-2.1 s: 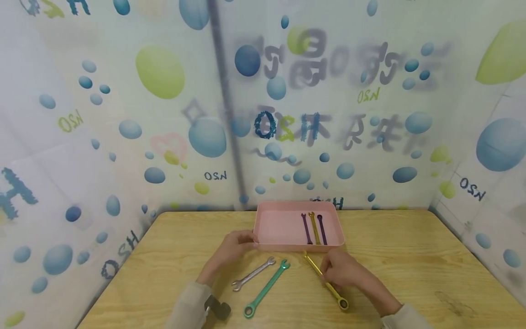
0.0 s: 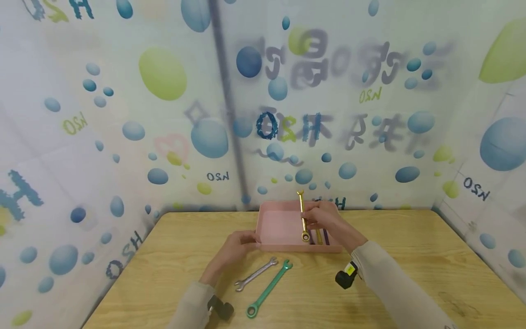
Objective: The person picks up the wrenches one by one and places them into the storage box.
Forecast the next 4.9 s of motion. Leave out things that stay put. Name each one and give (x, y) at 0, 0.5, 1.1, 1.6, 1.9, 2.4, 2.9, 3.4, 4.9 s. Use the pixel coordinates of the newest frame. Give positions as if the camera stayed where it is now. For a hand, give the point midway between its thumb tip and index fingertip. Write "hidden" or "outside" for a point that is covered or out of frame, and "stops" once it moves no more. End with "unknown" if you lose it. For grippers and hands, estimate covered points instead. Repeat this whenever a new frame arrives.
large gold ratchet wrench: (303, 216) (305, 218) (299, 228) stops
green ratchet wrench: (270, 288) (270, 288) (270, 288) (270, 288) (270, 288) (270, 288) (270, 288) (269, 290) (284, 296)
right hand: (298, 213) (301, 218) (297, 230) (295, 229) (295, 221) (276, 255) (270, 278) (275, 283) (293, 295)

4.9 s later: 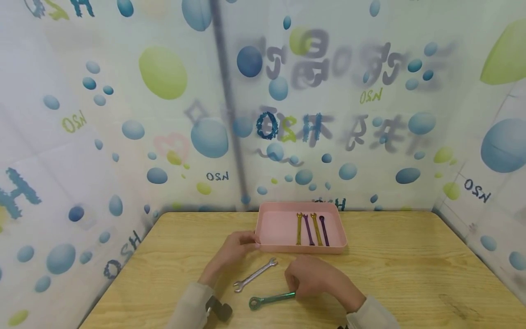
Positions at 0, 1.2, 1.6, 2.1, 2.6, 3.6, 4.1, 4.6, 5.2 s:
green ratchet wrench: (284, 297) (283, 287) (285, 267) (290, 242) (291, 227) stops
right hand: (293, 296) (290, 286) (290, 270) (290, 250) (288, 235) (284, 228) (284, 229) (284, 232) (284, 234)

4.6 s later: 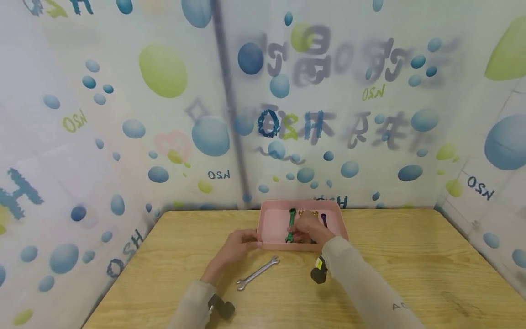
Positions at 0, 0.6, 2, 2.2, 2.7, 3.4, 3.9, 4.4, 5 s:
silver open-end wrench: (258, 273) (258, 273) (257, 274) (259, 275) (262, 277) (264, 281) stops
right hand: (286, 230) (286, 232) (262, 271) (266, 274) (269, 278) stops

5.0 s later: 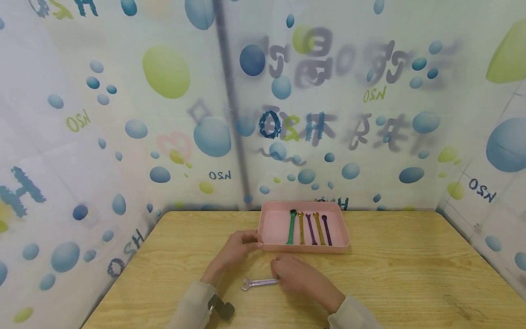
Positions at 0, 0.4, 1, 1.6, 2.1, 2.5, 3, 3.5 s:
silver open-end wrench: (266, 282) (266, 282) (267, 271) (272, 244) (277, 223) (278, 223) stops
right hand: (274, 280) (276, 280) (272, 268) (276, 252) (273, 230) (274, 220) (273, 226) (272, 234)

